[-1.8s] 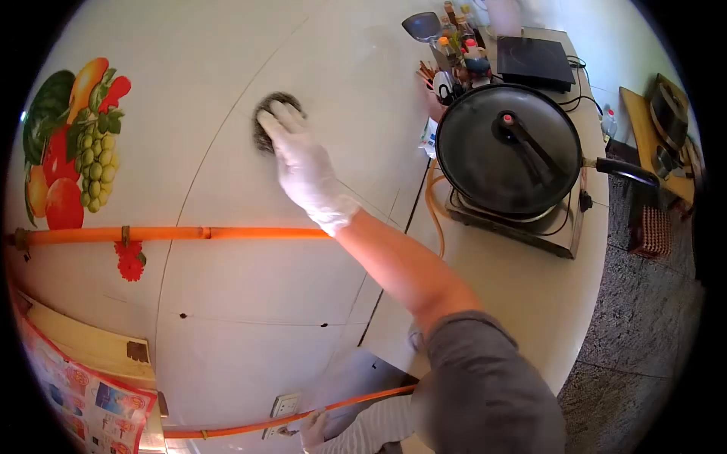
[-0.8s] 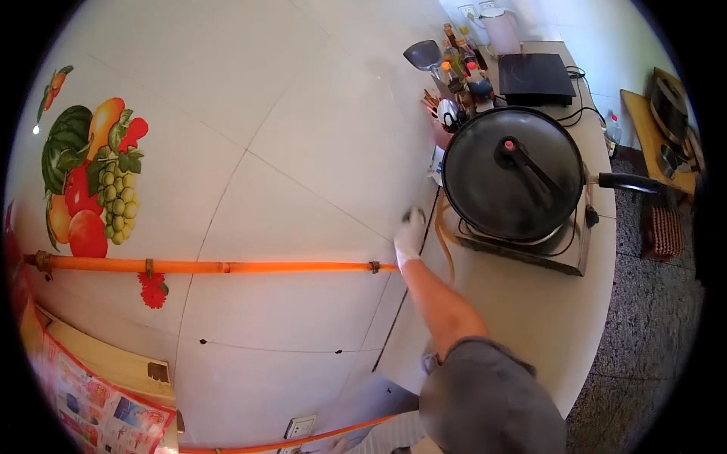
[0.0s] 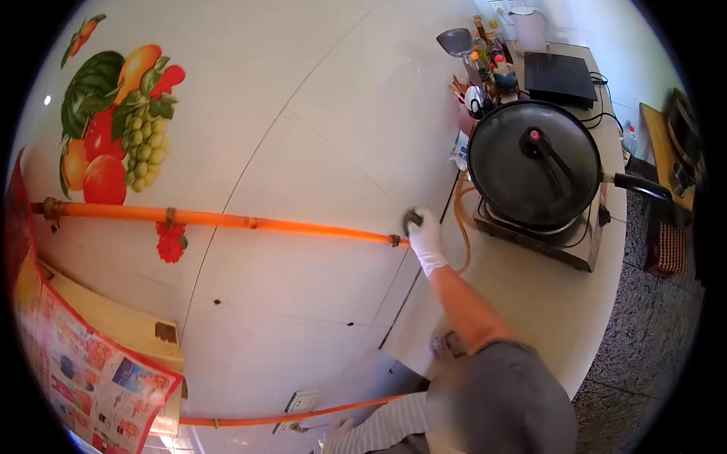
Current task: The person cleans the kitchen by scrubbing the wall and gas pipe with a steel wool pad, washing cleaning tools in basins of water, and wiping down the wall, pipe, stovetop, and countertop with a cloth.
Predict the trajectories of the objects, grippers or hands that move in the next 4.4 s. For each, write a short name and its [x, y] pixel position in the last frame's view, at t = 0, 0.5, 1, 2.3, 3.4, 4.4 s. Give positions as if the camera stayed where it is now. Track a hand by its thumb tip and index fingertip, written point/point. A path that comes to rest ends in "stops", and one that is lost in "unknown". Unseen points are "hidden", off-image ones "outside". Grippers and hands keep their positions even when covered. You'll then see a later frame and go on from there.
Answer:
steel wool pad: [412, 221] [393, 227] [317, 196] [328, 273] [413, 260] [439, 293]
left hand: [354, 418]/[355, 416] [352, 425]/[355, 426] [348, 425]/[353, 425] [340, 440]/[342, 437] [348, 447]/[349, 445] [357, 449]/[360, 448]
right hand: [410, 222]/[412, 212] [386, 230]/[383, 222] [317, 204]/[314, 191] [326, 288]/[320, 269] [410, 271]/[414, 253] [424, 232]/[428, 233]

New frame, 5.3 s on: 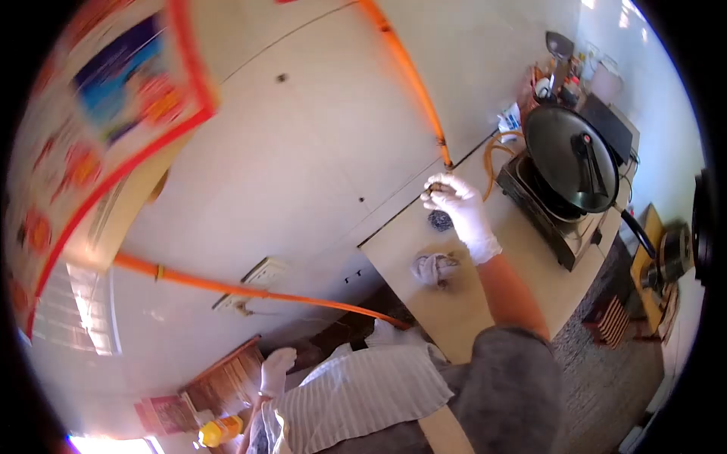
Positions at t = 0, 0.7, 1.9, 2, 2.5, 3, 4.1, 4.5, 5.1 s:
small metal pipe clip: [436, 188] [244, 363] [236, 406] [238, 406] [236, 417] [236, 422] [243, 403] [284, 366] [363, 258]
left hand: [288, 355]/[292, 352] [260, 371]/[243, 358] [244, 412]/[243, 412] [249, 413]/[244, 410] [246, 423]/[243, 423] [242, 428]/[240, 425] [244, 406]/[244, 407] [288, 385]/[288, 375] [324, 336]/[320, 309]
right hand: [435, 194]/[431, 182] [248, 357]/[244, 350] [245, 406]/[236, 402] [247, 406]/[240, 403] [236, 412]/[237, 413] [236, 420]/[234, 419] [254, 390]/[257, 390] [296, 370]/[292, 358] [381, 276]/[375, 261]

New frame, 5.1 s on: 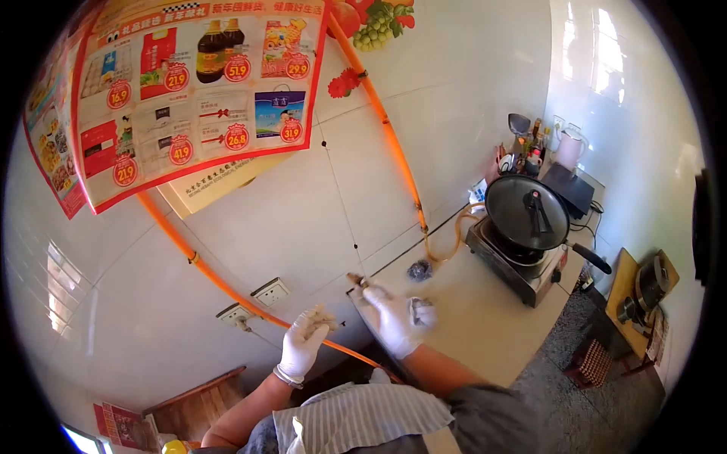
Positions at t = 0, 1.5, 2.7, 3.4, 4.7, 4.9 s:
small metal pipe clip: [356, 279] [416, 212] [422, 231] [417, 210] stops
left hand: [323, 328]/[321, 308] [288, 360]/[286, 350] [297, 365]/[295, 356] [303, 367]/[301, 359] [292, 375]/[292, 369] [290, 374]/[290, 368]
right hand: [369, 290]/[365, 281] [413, 221]/[416, 214] [416, 236]/[417, 230] [422, 247]/[427, 239] [406, 261]/[411, 253] [423, 264]/[424, 258]

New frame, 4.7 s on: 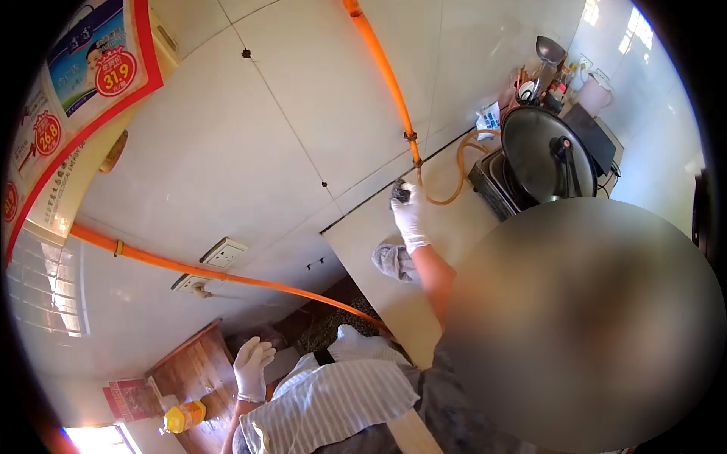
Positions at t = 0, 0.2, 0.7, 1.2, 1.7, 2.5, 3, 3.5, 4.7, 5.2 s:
steel wool pad: [401, 193] [408, 202] [291, 314] [221, 447] hidden hidden hidden hidden hidden hidden
gray cleaning cloth: [394, 262] [394, 262] [394, 262] hidden hidden [402, 261] [462, 293] [453, 328] [464, 287] [434, 327]
left hand: [258, 349]/[258, 339] [255, 347]/[256, 338] [282, 325]/[290, 311] [228, 449]/[224, 449] outside [268, 410]/[258, 399] [334, 345]/[337, 335] [402, 311]/[406, 302] [349, 339]/[352, 338] [337, 313]/[340, 313]
right hand: [393, 196]/[400, 186] [414, 206]/[416, 196] [302, 320]/[293, 304] [294, 326]/[289, 319] [322, 315]/[321, 307] [424, 255]/[428, 249] [465, 263]/[464, 253] [525, 286]/[517, 285] [438, 277]/[462, 254] [441, 325]/[455, 306]

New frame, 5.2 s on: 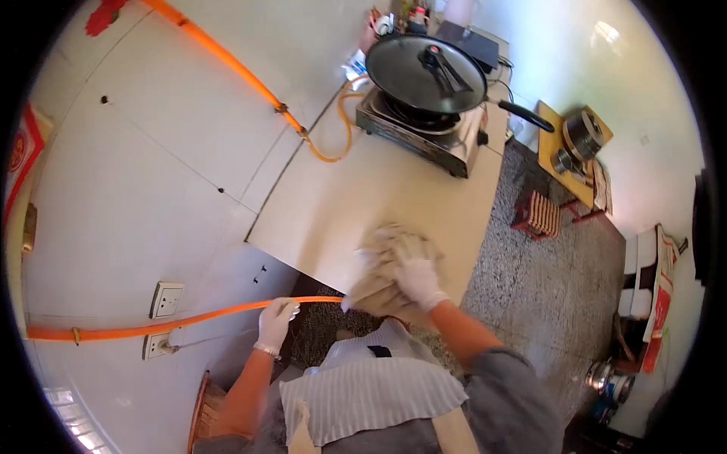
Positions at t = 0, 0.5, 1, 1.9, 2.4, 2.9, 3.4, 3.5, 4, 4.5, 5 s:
gray cleaning cloth: [389, 272] [362, 180] [334, 130] [332, 115] [328, 129] [286, 176] [305, 247] [308, 260] [364, 167] [316, 25] [311, 128]
orange gas pipe: [222, 54] [222, 54] [222, 54] [222, 54] [222, 54] [222, 54] [222, 54] [222, 54] [222, 54] [156, 105] [119, 134]
thin amber rubber gas hose: [344, 150] [343, 118] [340, 103] [345, 81] [333, 92] [325, 102] [324, 131] [347, 146] stops
left hand: [291, 305]/[295, 304] [345, 157]/[338, 141] [340, 141]/[333, 143] [352, 130]/[344, 131] [333, 144]/[329, 141] [323, 161]/[317, 157] [322, 184]/[320, 171] [315, 188]/[316, 166] [277, 112]/[274, 109] [252, 119]/[251, 130] [228, 142]/[229, 147]
right hand: [395, 267]/[397, 243] [339, 174]/[334, 158] [320, 124]/[324, 105] [323, 108]/[334, 89] [313, 129]/[318, 109] [267, 186]/[271, 177] [299, 273]/[286, 269] [316, 287]/[302, 282] [379, 146]/[362, 147] [320, 25]/[307, 28] [303, 109]/[303, 111]

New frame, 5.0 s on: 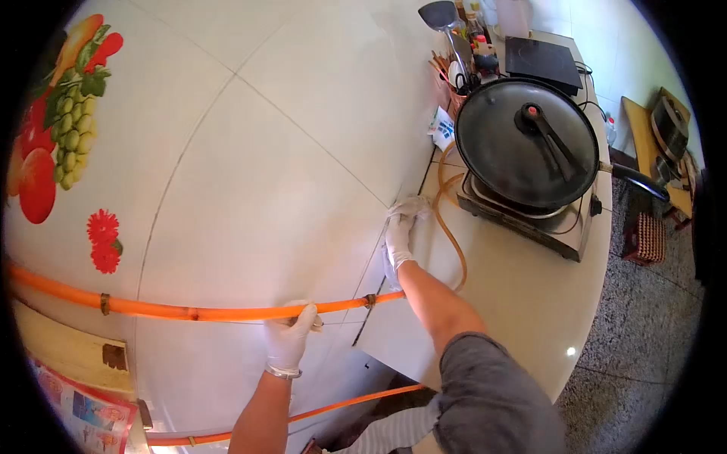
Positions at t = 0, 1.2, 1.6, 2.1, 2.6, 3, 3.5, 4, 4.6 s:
gray cleaning cloth: [407, 225] [235, 197] [373, 58] [410, 132] [151, 180] [353, 140] [313, 223] [511, 265] [399, 254]
orange gas pipe: [195, 313] [200, 309] [202, 316] [203, 313] [207, 307] [213, 299] [220, 295] [213, 172] [301, 209]
left hand: [313, 306]/[316, 308] [311, 307]/[317, 310] [313, 307]/[317, 308] [312, 306]/[315, 308] [313, 304]/[317, 310] [315, 307]/[320, 312] [333, 309]/[336, 314] [332, 199]/[327, 219] [340, 304]/[341, 318]
right hand: [394, 206]/[394, 204] [223, 264]/[192, 220] [345, 78]/[349, 67] [394, 118]/[400, 119] [197, 224]/[140, 208] [323, 149]/[338, 113] [329, 240]/[305, 229] [541, 257]/[528, 241] [391, 269]/[396, 247]

